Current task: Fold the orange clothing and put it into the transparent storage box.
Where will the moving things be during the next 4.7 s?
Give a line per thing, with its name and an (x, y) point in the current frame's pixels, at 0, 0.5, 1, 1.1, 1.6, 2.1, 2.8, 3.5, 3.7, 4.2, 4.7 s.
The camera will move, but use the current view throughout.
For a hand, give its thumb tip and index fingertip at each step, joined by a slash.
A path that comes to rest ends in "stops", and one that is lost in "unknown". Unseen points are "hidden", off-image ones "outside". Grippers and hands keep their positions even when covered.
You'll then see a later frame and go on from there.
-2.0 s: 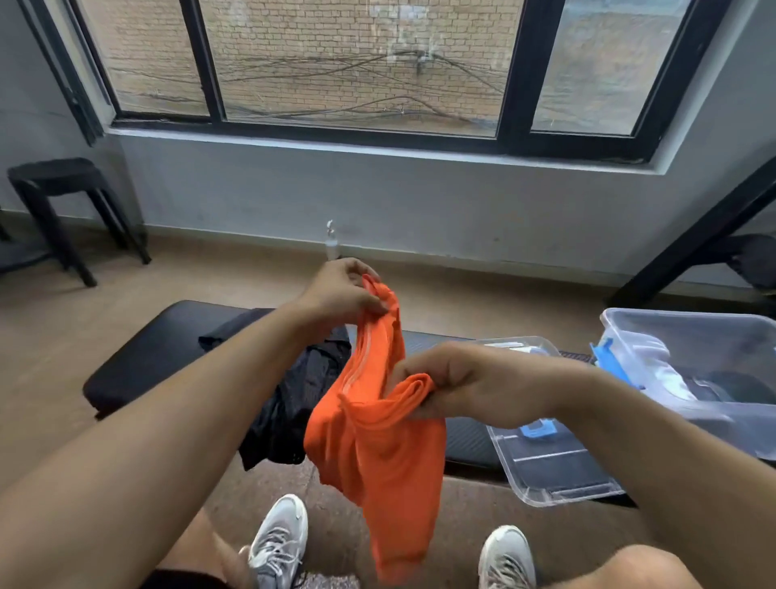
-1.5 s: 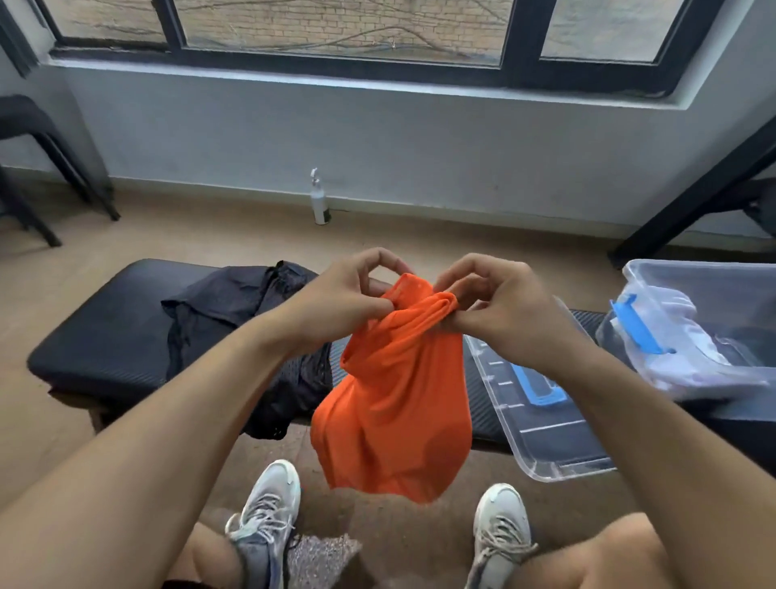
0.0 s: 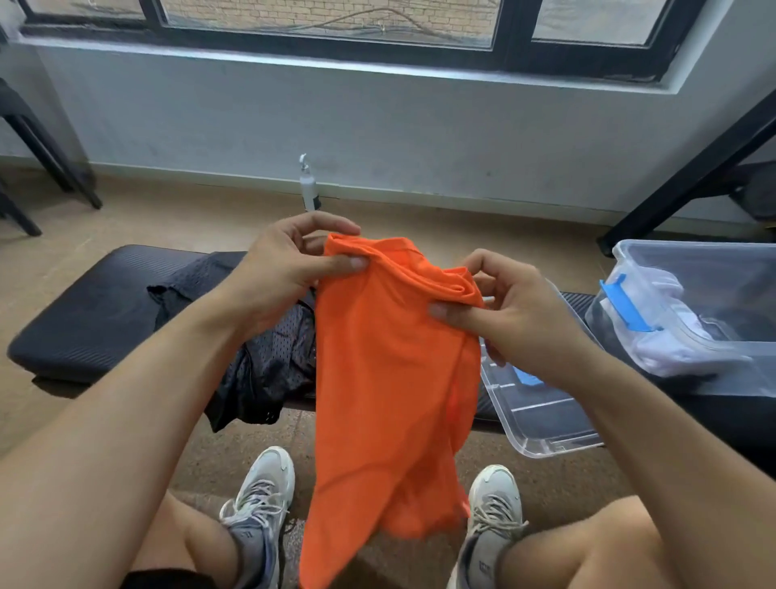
orange shirt: (390, 401) (407, 363) (378, 390) (378, 375) (385, 362) (350, 343) (381, 354) (375, 338) (371, 339) (428, 333) (412, 340)
left hand: (366, 266)/(360, 237) (407, 318)/(389, 259) (419, 301)/(381, 300) (413, 292)/(378, 290) (371, 227)/(344, 238) (330, 197)/(301, 215) (287, 280)/(268, 284) (273, 265)/(260, 277) (279, 263)/(267, 273) (299, 284)/(291, 294) (278, 290)/(272, 296)
right hand: (433, 314)/(458, 300) (433, 306)/(428, 296) (401, 359)/(405, 340) (393, 373)/(401, 358) (424, 333)/(413, 322) (393, 379)/(386, 369) (484, 326)/(501, 326) (485, 315)/(506, 307) (465, 362)/(499, 355) (548, 360)/(553, 333) (521, 290)/(534, 296)

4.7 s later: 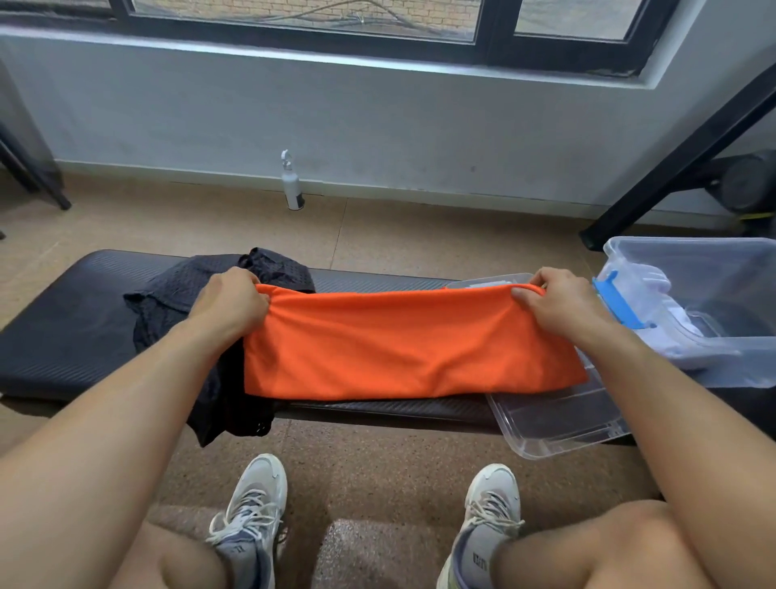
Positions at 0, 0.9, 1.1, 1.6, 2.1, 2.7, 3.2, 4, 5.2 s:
orange shirt: (406, 344) (424, 343) (429, 336) (395, 362) (360, 365) (357, 348) (367, 365) (383, 360) (368, 359)
left hand: (265, 296)/(259, 301) (397, 390)/(384, 315) (421, 369)/(399, 314) (353, 279)/(361, 299) (323, 325)/(313, 297) (324, 330)/(327, 315) (333, 341)/(315, 331) (372, 340)/(381, 308) (337, 326)/(331, 308)
right hand: (515, 290)/(527, 295) (502, 316)/(501, 295) (520, 268)/(517, 272) (391, 293)/(400, 260) (378, 336)/(366, 302) (352, 402)/(352, 374) (383, 340)/(384, 322) (408, 357)/(452, 302) (373, 343)/(373, 299)

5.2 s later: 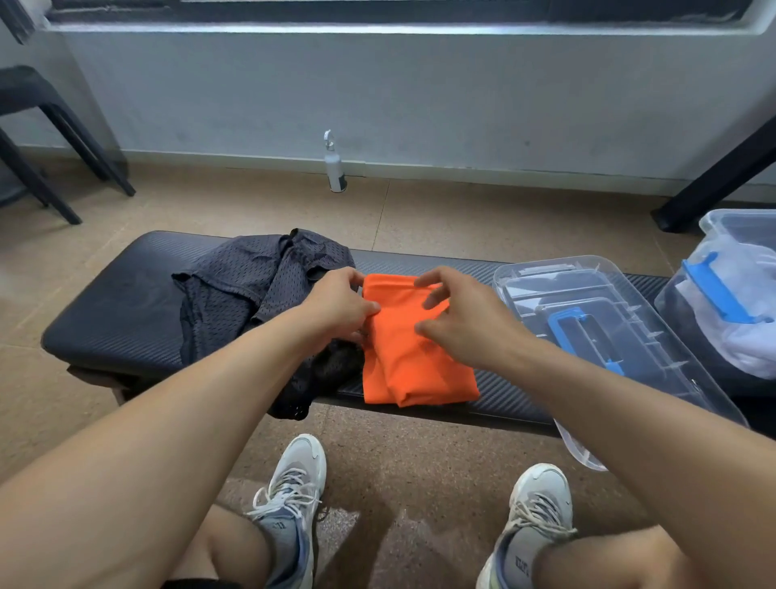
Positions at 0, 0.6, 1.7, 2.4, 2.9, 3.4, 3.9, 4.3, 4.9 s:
orange shirt: (410, 346) (426, 360) (438, 363) (436, 362) (430, 379) (432, 375) (499, 325) (580, 300) outside
left hand: (377, 310)/(371, 291) (396, 341)/(421, 246) (424, 376)/(426, 319) (426, 302)/(410, 299) (413, 326)/(385, 324) (414, 341)/(405, 297) (491, 270)/(475, 269) (593, 206)/(555, 201) outside/(766, 210)
right hand: (416, 329)/(416, 282) (458, 361)/(424, 308) (462, 386)/(483, 326) (436, 320)/(458, 290) (448, 343)/(460, 347) (431, 345)/(421, 321) (492, 274)/(493, 255) (599, 259)/(626, 213) outside

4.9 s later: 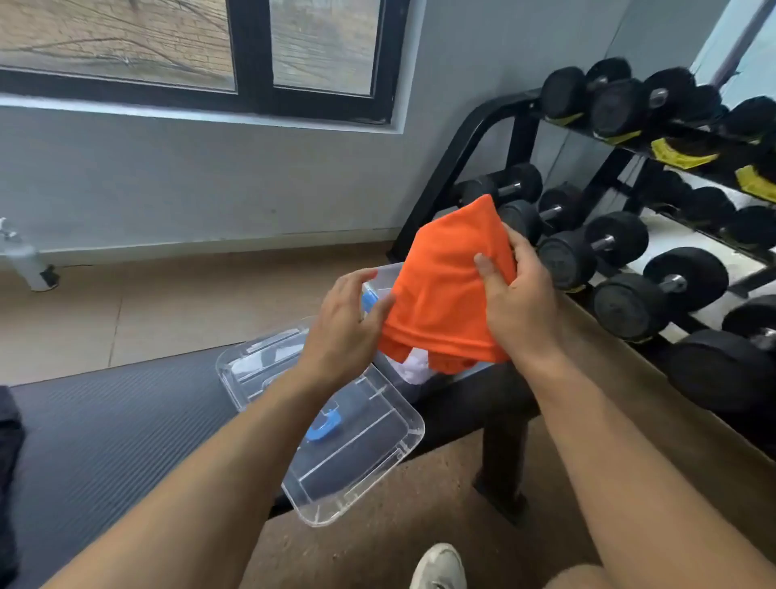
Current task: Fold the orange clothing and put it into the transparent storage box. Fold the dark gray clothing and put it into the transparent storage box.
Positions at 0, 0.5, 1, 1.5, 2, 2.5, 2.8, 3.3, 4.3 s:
orange shirt: (449, 291) (462, 293) (466, 316) (462, 330) (441, 322) (414, 312) stops
dark gray mesh shirt: (7, 474) (7, 474) (7, 474) (7, 474) (7, 474) (7, 474) outside outside outside
left hand: (391, 293)/(376, 272) (437, 332)/(406, 281) (440, 336)/(409, 281) (438, 336)/(407, 281) (352, 323)/(319, 274) (85, 440)/(18, 385) (14, 495)/outside (114, 498)/(118, 476) outside
right hand: (479, 250)/(494, 223) (458, 270)/(456, 260) (464, 299)/(480, 287) (451, 352)/(426, 316) (338, 262)/(332, 230) (131, 426)/(114, 382) (85, 454)/(73, 403) (80, 430)/(121, 392) (168, 344)/(179, 361)

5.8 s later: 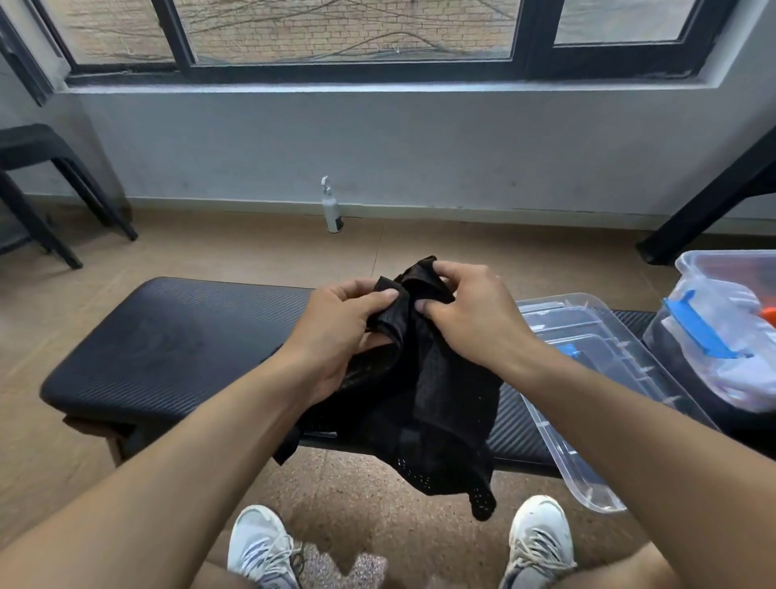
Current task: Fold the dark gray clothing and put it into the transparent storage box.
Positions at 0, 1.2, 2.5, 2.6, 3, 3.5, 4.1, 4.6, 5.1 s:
dark gray mesh shirt: (412, 395) (396, 403) (383, 403) (377, 402) (363, 399) (291, 449) (341, 413) (343, 448) (396, 435)
left hand: (394, 293)/(400, 293) (392, 297)/(395, 296) (339, 357)/(341, 294) (314, 371)/(314, 321) (321, 326)/(330, 311) (294, 294)/(318, 281) (288, 289)/(295, 294) (275, 303)/(281, 295) (314, 324)/(324, 335)
right hand: (419, 301)/(412, 283) (409, 344)/(385, 328) (411, 351)/(405, 308) (414, 349)/(409, 312) (391, 341)/(385, 273) (335, 448)/(363, 403) (453, 384)/(449, 378) (431, 408)/(437, 386) (486, 325)/(514, 336)

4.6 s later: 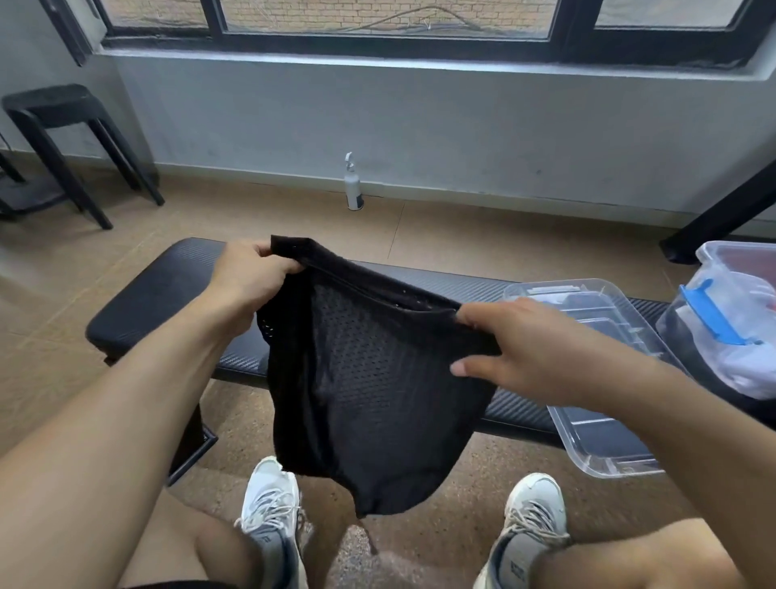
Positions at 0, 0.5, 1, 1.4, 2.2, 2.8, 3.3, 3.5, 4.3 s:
dark gray mesh shirt: (370, 383) (416, 377) (414, 384) (391, 383) (410, 382) (438, 396) (478, 352) (481, 362) (435, 353)
left hand: (305, 263)/(311, 256) (342, 283)/(349, 295) (384, 253)/(378, 282) (410, 271)/(414, 296) (402, 295)/(424, 287) (426, 304)/(439, 298) (435, 398)/(435, 385) (435, 389)/(425, 382) (375, 390)/(371, 375)
right hand: (446, 364)/(453, 345) (503, 296)/(530, 307) (464, 279)/(466, 268) (408, 312)/(412, 302) (431, 339)/(424, 312) (418, 327)/(443, 319) (499, 216)/(493, 218) (534, 219)/(530, 224) (560, 241)/(552, 243)

